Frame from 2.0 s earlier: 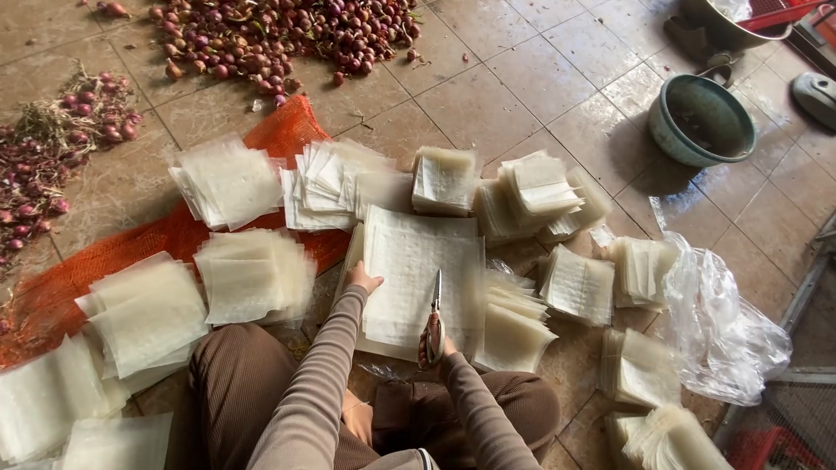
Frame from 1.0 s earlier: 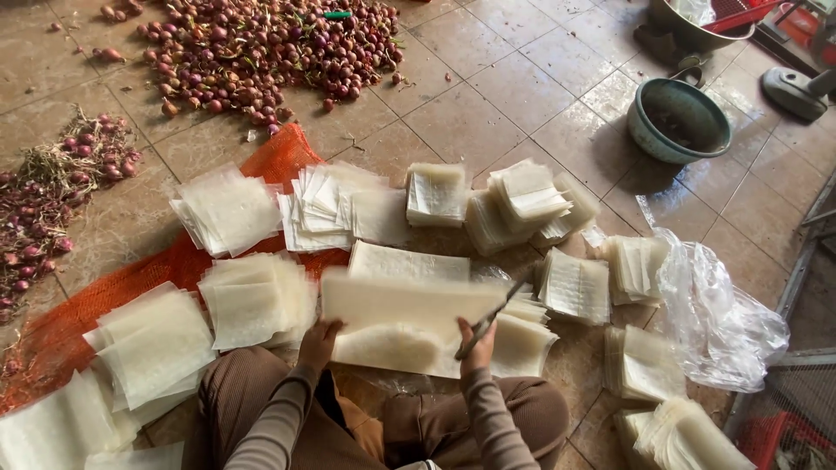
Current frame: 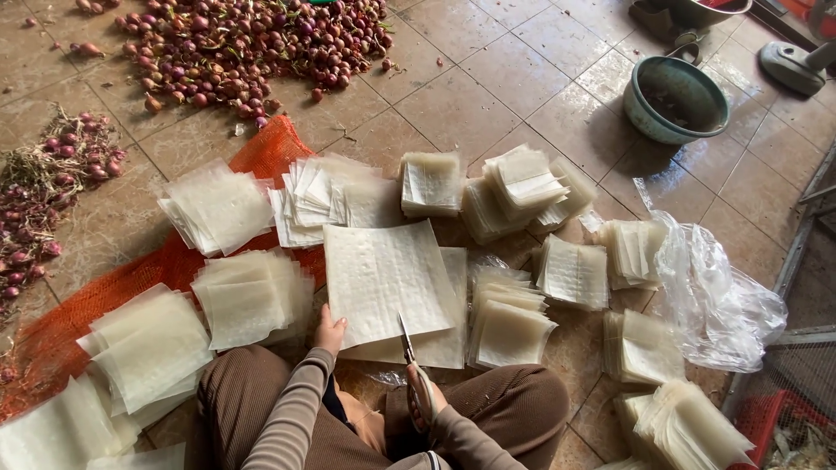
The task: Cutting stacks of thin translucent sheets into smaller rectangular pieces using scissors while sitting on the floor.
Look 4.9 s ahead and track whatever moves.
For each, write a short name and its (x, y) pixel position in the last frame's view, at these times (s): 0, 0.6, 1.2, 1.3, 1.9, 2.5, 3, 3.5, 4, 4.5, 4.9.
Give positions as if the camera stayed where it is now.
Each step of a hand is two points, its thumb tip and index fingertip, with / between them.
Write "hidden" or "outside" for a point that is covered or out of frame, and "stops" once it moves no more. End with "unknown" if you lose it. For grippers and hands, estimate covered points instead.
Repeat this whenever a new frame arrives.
large metal scissors: (414, 369) (413, 360) (417, 337) (418, 330) (420, 303) (452, 293) (410, 365) (407, 348) (402, 344) (394, 365) (437, 363)
thin batch of translucent sheets: (387, 283) (394, 288) (392, 297) (392, 297) (381, 301) (390, 300) (372, 281) (384, 303) (353, 313) (346, 320) (401, 305)
left hand: (343, 319)/(326, 301) (348, 326)/(343, 311) (352, 340)/(344, 320) (354, 342)/(349, 322) (356, 349)/(354, 330) (356, 352)/(349, 331) (324, 307)/(319, 284) (344, 322)/(339, 311) (342, 330)/(338, 324) (335, 331)/(329, 323) (390, 311)/(372, 305)
right hand: (417, 360)/(399, 375) (414, 358)/(404, 385) (434, 324)/(399, 361) (430, 323)/(401, 355) (424, 291)/(395, 297) (423, 303)/(426, 290) (415, 376)/(402, 378) (415, 356)/(397, 367) (392, 346)/(397, 363) (396, 339)/(396, 379) (449, 349)/(425, 384)

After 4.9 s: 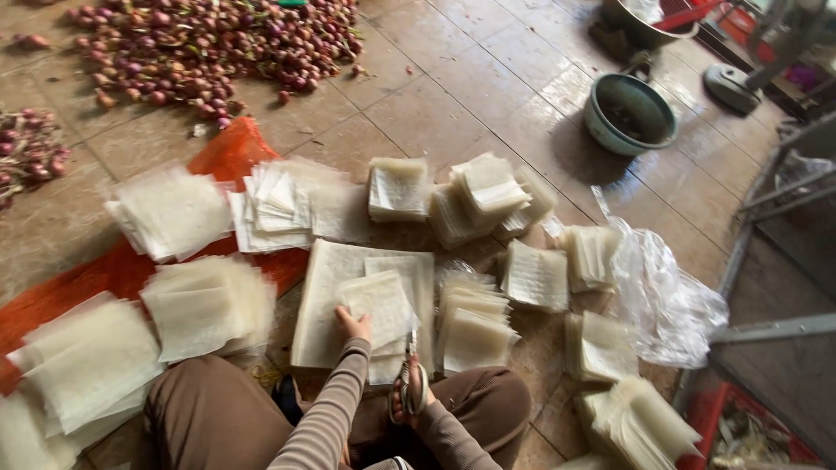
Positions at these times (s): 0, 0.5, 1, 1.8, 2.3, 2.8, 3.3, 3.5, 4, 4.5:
large metal scissors: (413, 366) (509, 393) (513, 391) (413, 386) (397, 371) (387, 358) (374, 344) (399, 364) (426, 380) (502, 401)
thin batch of translucent sheets: (378, 307) (471, 311) (480, 345) (480, 345) (480, 345) (480, 345) (480, 345) (480, 345) (480, 345) hidden
rectangular batch of translucent sheets: (408, 285) (408, 285) (412, 304) (372, 257) (379, 296) (368, 311) (326, 325) (354, 319) (412, 309) (473, 309)
left hand: (366, 314)/(348, 308) (447, 313)/(445, 299) (410, 255)/(408, 256) (298, 258)/(308, 255) (330, 317)/(320, 298) (329, 331)/(326, 321) (317, 340)/(316, 337) (341, 325)/(328, 320) (386, 318)/(370, 311) (421, 323)/(414, 304)
right hand: (425, 351)/(400, 386) (515, 414)/(476, 397) (512, 411)/(481, 401) (412, 418)/(412, 405) (393, 392)/(393, 399) (384, 373)/(387, 370) (392, 333)/(369, 362) (419, 356)/(382, 387) (444, 367)/(405, 394) (504, 426)/(462, 408)

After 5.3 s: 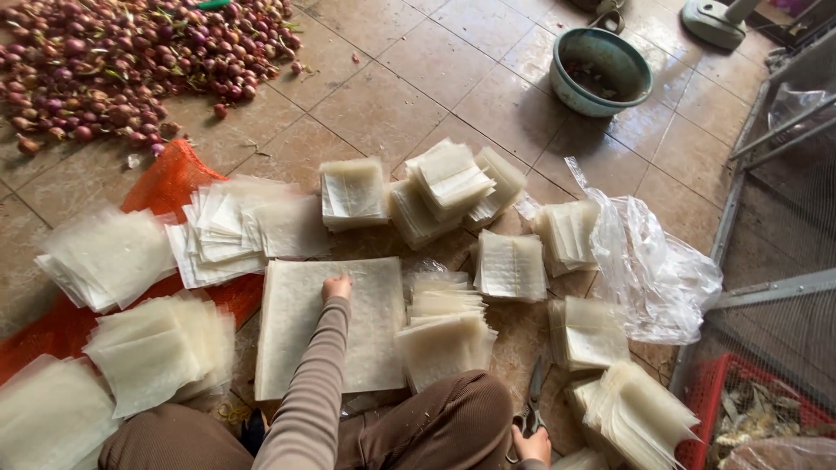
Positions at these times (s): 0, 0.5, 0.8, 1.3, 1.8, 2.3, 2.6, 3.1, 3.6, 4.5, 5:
large metal scissors: (533, 411) (538, 441) (538, 441) (538, 441) (538, 441) (538, 441) (538, 441) (546, 405) (556, 422) (360, 440) (365, 430)
thick bundle of large translucent sheets: (332, 326) (325, 334) (316, 368) (309, 359) (396, 260) (380, 284) (371, 316) (337, 316) stops
left hand: (346, 277)/(349, 284) (337, 290)/(340, 299) (294, 337)/(298, 341) (179, 316)/(182, 322) (281, 369)/(285, 361) (339, 371)/(330, 380) (331, 400)/(322, 394) (347, 441)/(356, 424) (303, 368)/(276, 354) (304, 362)/(295, 365) (309, 353)/(291, 346)
right hand: (511, 425)/(537, 433) (407, 332)/(408, 305) (329, 329)/(328, 311) (339, 334)/(324, 321) (460, 262)/(474, 242) (423, 317)/(426, 320) (391, 352)/(395, 362) (546, 403)/(555, 392) (542, 427)/(555, 428) (370, 438)/(376, 436) (374, 435)/(379, 430)

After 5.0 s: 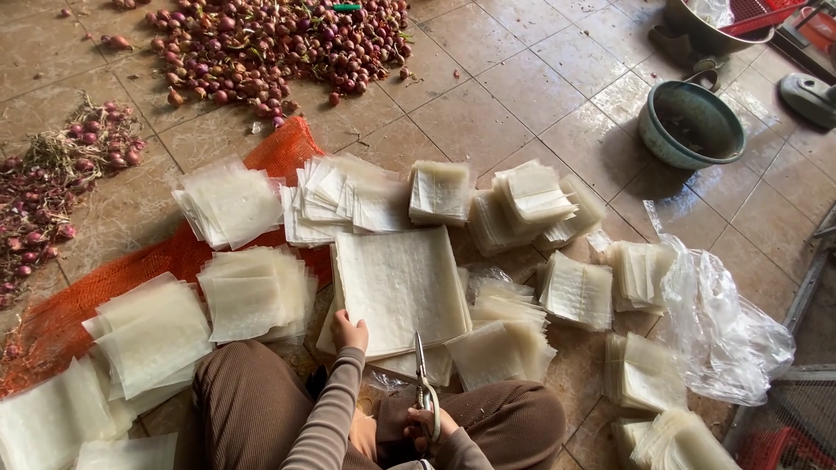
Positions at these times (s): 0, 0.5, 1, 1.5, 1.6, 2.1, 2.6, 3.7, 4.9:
large metal scissors: (423, 385) (427, 407) (414, 391) (412, 381) (409, 368) (405, 352) (407, 314) (506, 302) (400, 382)
thin batch of translucent sheets: hidden (381, 279) (378, 275) (390, 288) (396, 301) (390, 309) (371, 302) (404, 315) (387, 304)
left hand: (360, 322)/(345, 313) (338, 321)/(319, 307) (337, 333)/(325, 310) (347, 341)/(340, 326) (349, 345)/(345, 336) (348, 350)/(347, 338) (348, 349)/(351, 341) (314, 329)/(301, 307) (336, 328)/(326, 308)
right hand: (409, 410)/(413, 407) (439, 412)/(417, 427) (408, 404)/(408, 417) (411, 381)/(398, 394) (419, 369)/(395, 387) (413, 341)/(400, 373) (421, 307)/(390, 312) (461, 310)/(479, 291) (411, 380)/(392, 379)

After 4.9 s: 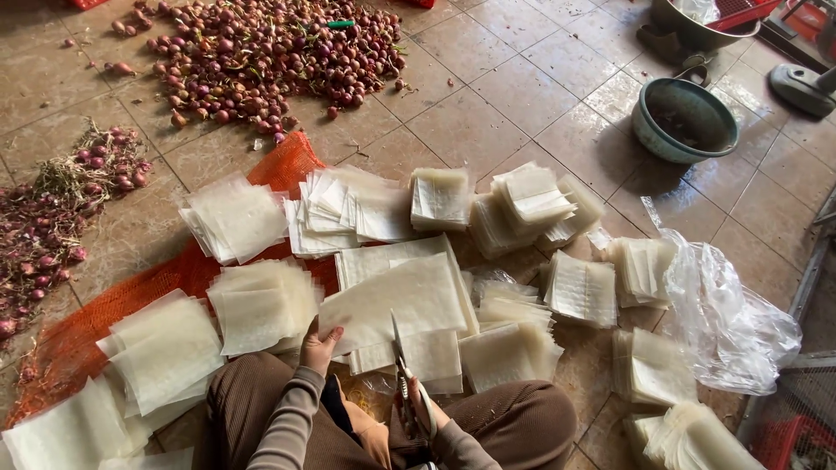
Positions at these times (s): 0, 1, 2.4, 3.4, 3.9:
large metal scissors: (404, 373) (402, 363) (436, 363) (523, 238) (548, 226)
thin batch of translucent sheets: (389, 304) (361, 330) (408, 332) (455, 177) (480, 182)
neat stack of small translucent squares: (440, 200) (440, 200) (440, 200) (420, 173) (437, 157)
uneven heap of small translucent squares: (522, 208) (522, 208) (522, 208) (525, 192) (529, 165)
left hand: (340, 329)/(330, 310) (346, 349)/(338, 337) (396, 325)/(402, 317) (435, 203)/(437, 207) (456, 207)/(451, 210)
right hand: (415, 376)/(397, 378) (405, 341)/(396, 372) (428, 365)/(420, 368) (517, 245)/(522, 250) (530, 219)/(536, 228)

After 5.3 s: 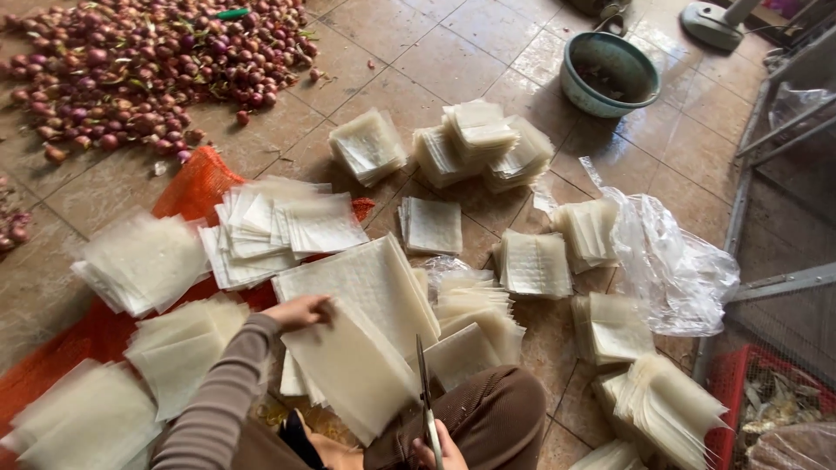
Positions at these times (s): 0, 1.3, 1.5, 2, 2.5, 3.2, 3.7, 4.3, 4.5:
large metal scissors: (427, 407) (390, 369) (384, 374) (399, 394) (408, 368) (423, 383) (398, 381) (391, 390) (391, 388)
rectangular batch of translucent sheets: (350, 366) (378, 328) (348, 347) (348, 342) (367, 350) (427, 246) (441, 231) stops
left hand: (317, 320)/(330, 301) (325, 351)/(324, 341) (323, 364)/(322, 354) (326, 347)/(322, 341) (363, 332)/(368, 306) (415, 242)/(404, 231) (308, 323)/(287, 306) (314, 346)/(297, 337) (314, 341)/(301, 337)
right hand: (416, 440)/(418, 425) (387, 374)/(382, 395) (385, 375)/(377, 388) (409, 383)/(387, 418) (402, 367)/(389, 372) (414, 384)/(410, 377) (396, 388)/(389, 398) (386, 387)/(376, 412) (387, 387)/(376, 414)

